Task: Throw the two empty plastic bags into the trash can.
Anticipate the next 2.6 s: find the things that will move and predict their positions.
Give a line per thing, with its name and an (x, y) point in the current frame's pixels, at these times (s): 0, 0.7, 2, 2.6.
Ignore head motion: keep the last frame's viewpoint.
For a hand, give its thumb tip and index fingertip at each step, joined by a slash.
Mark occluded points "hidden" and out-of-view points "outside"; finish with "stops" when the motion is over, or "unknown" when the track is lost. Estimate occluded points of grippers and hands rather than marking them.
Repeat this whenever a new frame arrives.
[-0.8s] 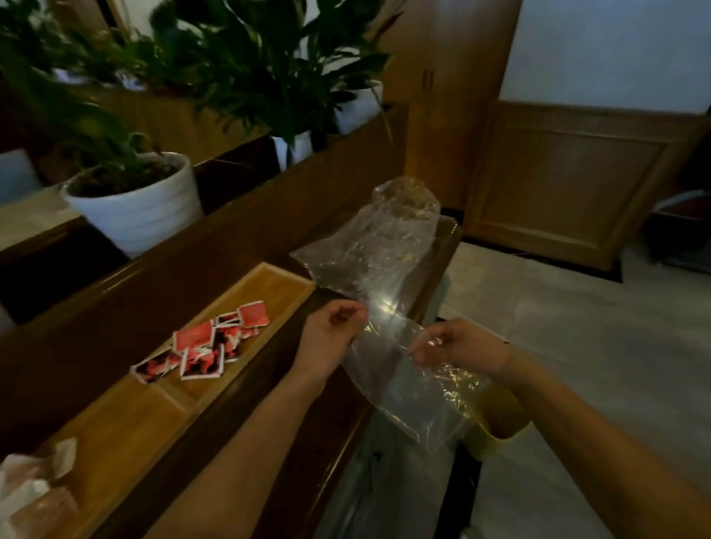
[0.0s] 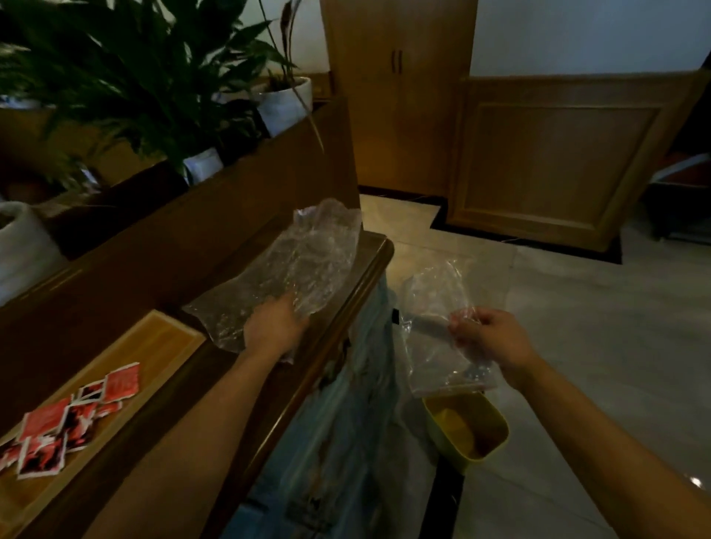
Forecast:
large clear plastic bag: (289, 272) (459, 233) (455, 379) (464, 405)
small clear plastic bag: (442, 328) (529, 320) (497, 406) hidden
left hand: (307, 313)/(294, 296) (449, 296)/(448, 285) (456, 418)/(459, 410) (459, 416)/(462, 415)
right hand: (453, 323)/(450, 321) (538, 323)/(535, 319) (507, 405)/(503, 400) (485, 406)/(481, 415)

